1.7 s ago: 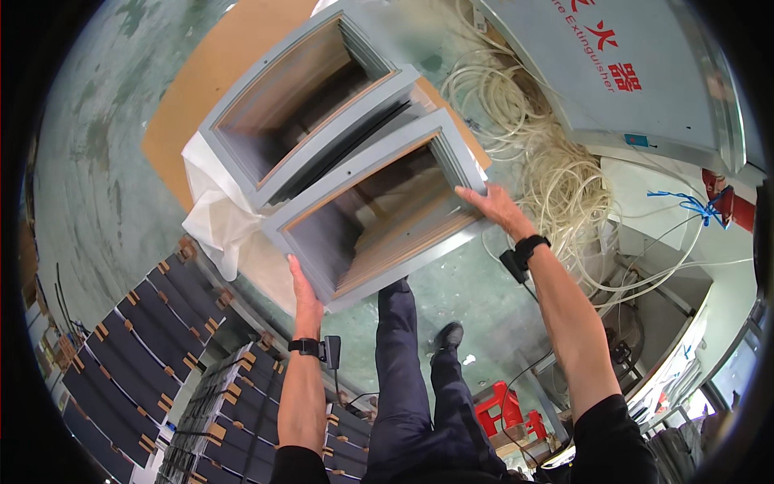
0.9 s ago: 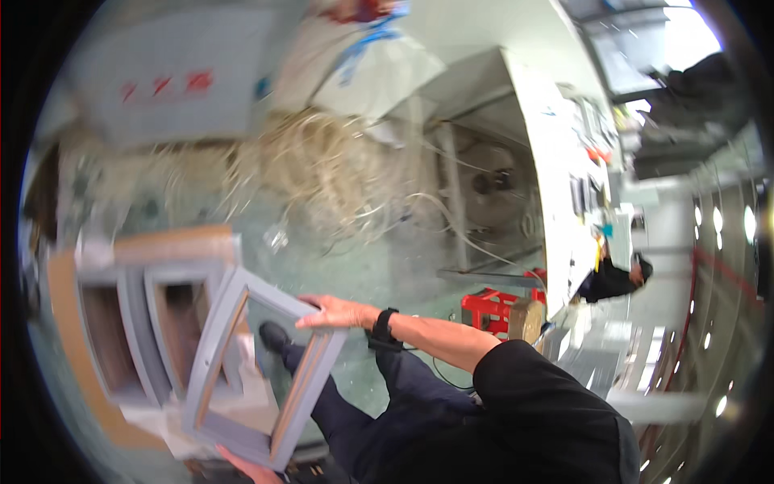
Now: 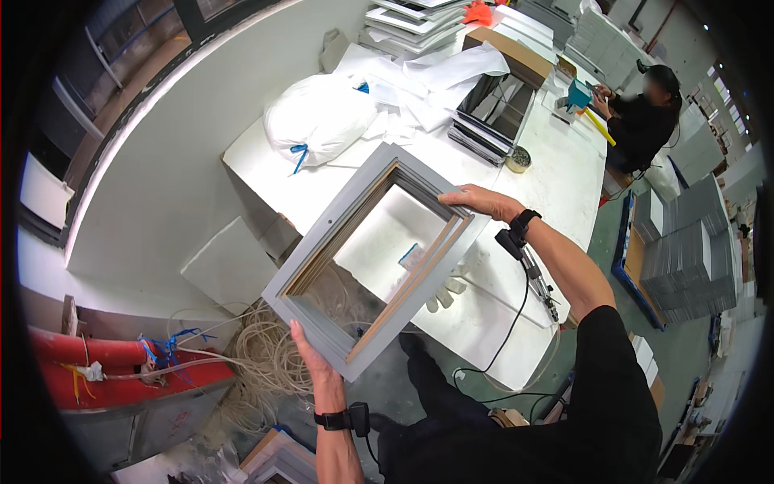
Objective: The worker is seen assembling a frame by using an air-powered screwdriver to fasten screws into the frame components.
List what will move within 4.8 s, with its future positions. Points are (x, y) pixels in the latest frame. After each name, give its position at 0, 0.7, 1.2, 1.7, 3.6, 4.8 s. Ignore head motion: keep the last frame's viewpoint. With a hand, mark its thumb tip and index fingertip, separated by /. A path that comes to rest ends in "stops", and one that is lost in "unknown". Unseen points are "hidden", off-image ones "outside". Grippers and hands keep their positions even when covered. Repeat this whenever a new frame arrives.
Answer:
bundle of gray frames: (377, 258) (420, 187) (419, 193) (425, 195) hidden (370, 287)
bundle of gray frames: hidden hidden hidden hidden outside (285, 418)
white work glove: (438, 281) (438, 281) (429, 294) (472, 329) stops
left hand: (292, 324)/(305, 310) (334, 241)/(343, 239) (335, 230)/(342, 232) (356, 250)/(360, 255) outside (275, 463)/(284, 446)
right hand: (443, 199)/(442, 205) (481, 151)/(484, 149) (437, 294)/(441, 287) (462, 282)/(460, 280) (277, 474)/(277, 459) (338, 392)/(346, 349)

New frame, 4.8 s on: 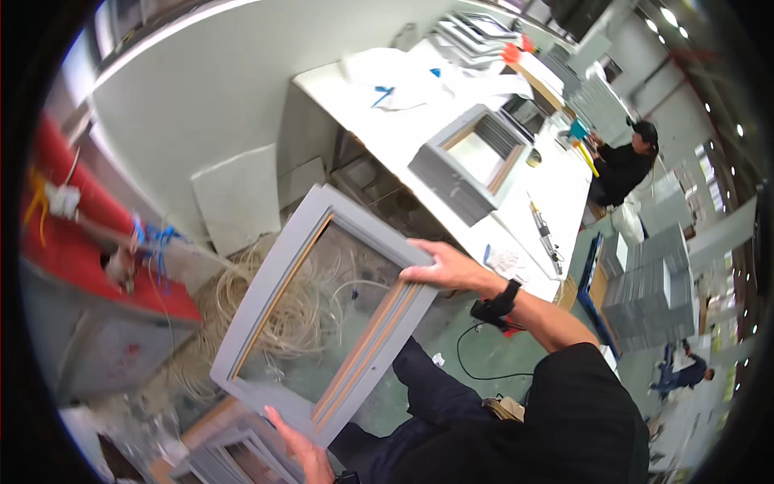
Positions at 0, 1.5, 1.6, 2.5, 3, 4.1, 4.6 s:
bundle of gray frames: (327, 312) (478, 148) stops
bundle of gray frames: (248, 457) (248, 457) (248, 457) (248, 457) (252, 468) (271, 456) (396, 270)
left hand: (267, 407)/(276, 390) (374, 308)/(359, 315) (360, 328)/(347, 334) outside outside outside (261, 381)/(269, 358)
right hand: (409, 271)/(409, 241) (449, 278)/(432, 279) (426, 300)/(410, 300) (246, 437)/(236, 417) (242, 437)/(235, 418) (293, 430)/(297, 399) (491, 234)/(482, 223)

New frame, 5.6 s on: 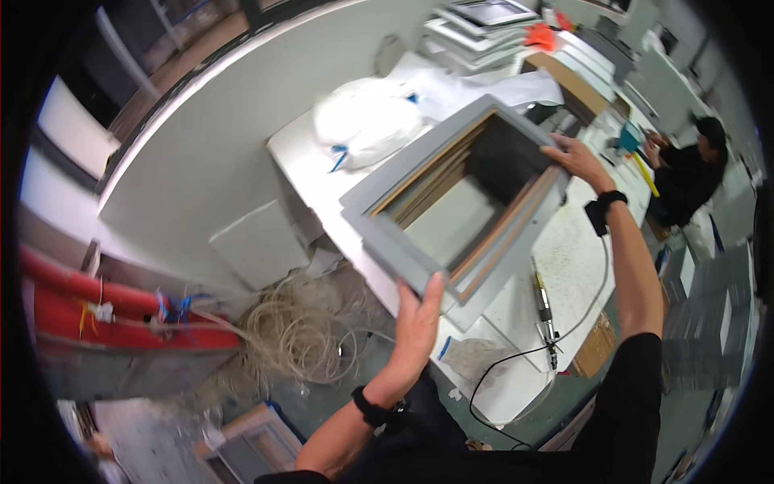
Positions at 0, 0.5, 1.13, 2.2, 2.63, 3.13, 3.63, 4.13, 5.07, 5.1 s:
bundle of gray frames: (457, 200) (483, 165) stops
bundle of gray frames: (256, 451) (256, 451) (256, 451) (265, 461) (263, 454) (257, 469) (303, 457) (465, 267) (492, 137) (492, 137)
left hand: (441, 275)/(423, 261) (330, 401)/(331, 397) (303, 473)/(311, 473) (305, 475)/(310, 475) (296, 472)/(297, 470) (273, 482)/(284, 478) (264, 459)/(281, 455) (314, 308)/(342, 304) (428, 321)/(406, 274) (446, 346)/(427, 299)
right hand: (551, 149)/(556, 137) (330, 401)/(328, 392) (267, 421)/(270, 409) (275, 425)/(281, 416) (295, 430)/(300, 420) (305, 448)/(310, 434) (419, 458)/(423, 417) (642, 229)/(619, 216) (618, 313)/(619, 301) (614, 339)/(615, 329)

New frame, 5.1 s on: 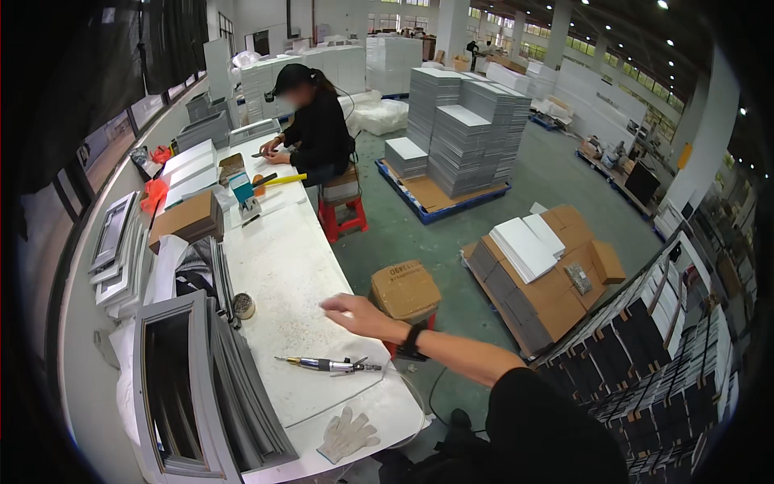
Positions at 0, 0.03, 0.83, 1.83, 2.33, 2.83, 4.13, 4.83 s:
left hand: outside/(218, 482) outside/(233, 481) (459, 404)/(459, 408) (443, 358)/(444, 360) (451, 310)/(451, 313) (447, 312)/(447, 313) (441, 309)/(440, 309) (438, 311)/(436, 311)
right hand: (329, 314)/(324, 306) (358, 319)/(353, 311) (536, 392)/(535, 398) (500, 323)/(497, 327) (506, 298)/(499, 307) (495, 295)/(489, 302) (497, 290)/(491, 296) (499, 288)/(495, 293)

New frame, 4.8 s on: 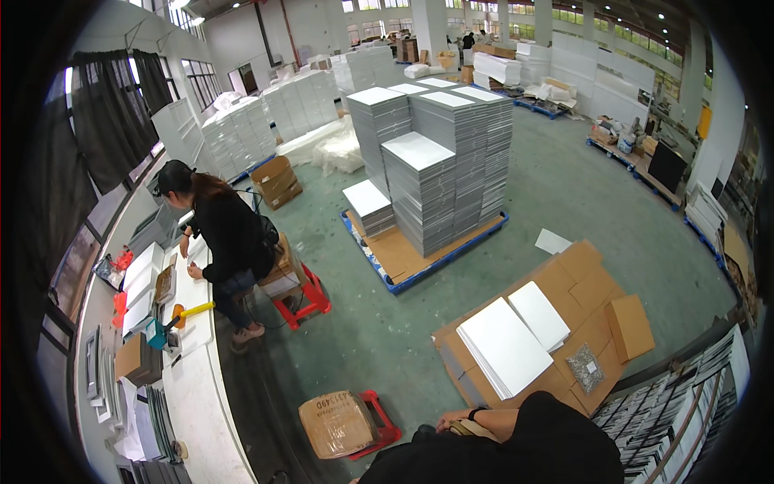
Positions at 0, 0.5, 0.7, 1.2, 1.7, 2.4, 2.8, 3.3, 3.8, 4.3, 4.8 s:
left hand: (348, 467)/(349, 463) (349, 464)/(349, 459) (360, 482)/(361, 478) outside outside outside outside (415, 474)/(423, 465) (342, 480)/(344, 481) outside unknown
right hand: (437, 432)/(435, 433) (427, 421)/(431, 421) (421, 425)/(427, 427) (418, 438)/(421, 439) (463, 399)/(471, 401) (386, 406)/(395, 405) (328, 382)/(337, 383) (283, 378)/(283, 377) (291, 383)/(288, 383) (254, 413)/(254, 418) (213, 423)/(213, 430)

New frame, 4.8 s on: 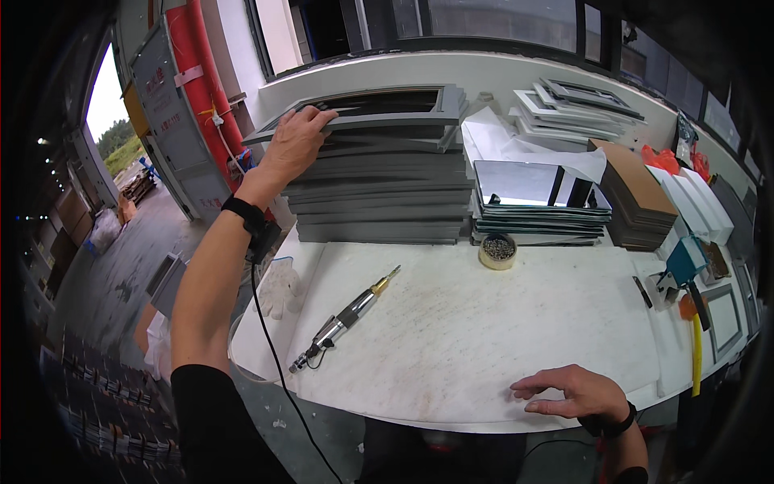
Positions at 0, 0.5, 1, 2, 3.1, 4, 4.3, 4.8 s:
single gray frame: (360, 109) (420, 214) (486, 338) (467, 341) (467, 341) (467, 341) (467, 341) (473, 330)
dark-backed mirror panel: (539, 186) (539, 186) (539, 186) (539, 186) (566, 169) (518, 312) (497, 320) (483, 329)
left hand: (321, 133)/(330, 111) (384, 265)/(415, 237) (474, 401)/(510, 377) (507, 216)/(498, 197) (512, 201)/(515, 192) (469, 246)/(474, 231) (361, 341)/(361, 326) (372, 356)/(369, 337)
right hand: (530, 408)/(517, 387) (626, 288)/(567, 269) (594, 350)/(584, 347) (617, 204)/(612, 209) (624, 171)/(622, 175) (627, 311)/(613, 310) (592, 312)/(581, 318) (572, 311)/(563, 317)

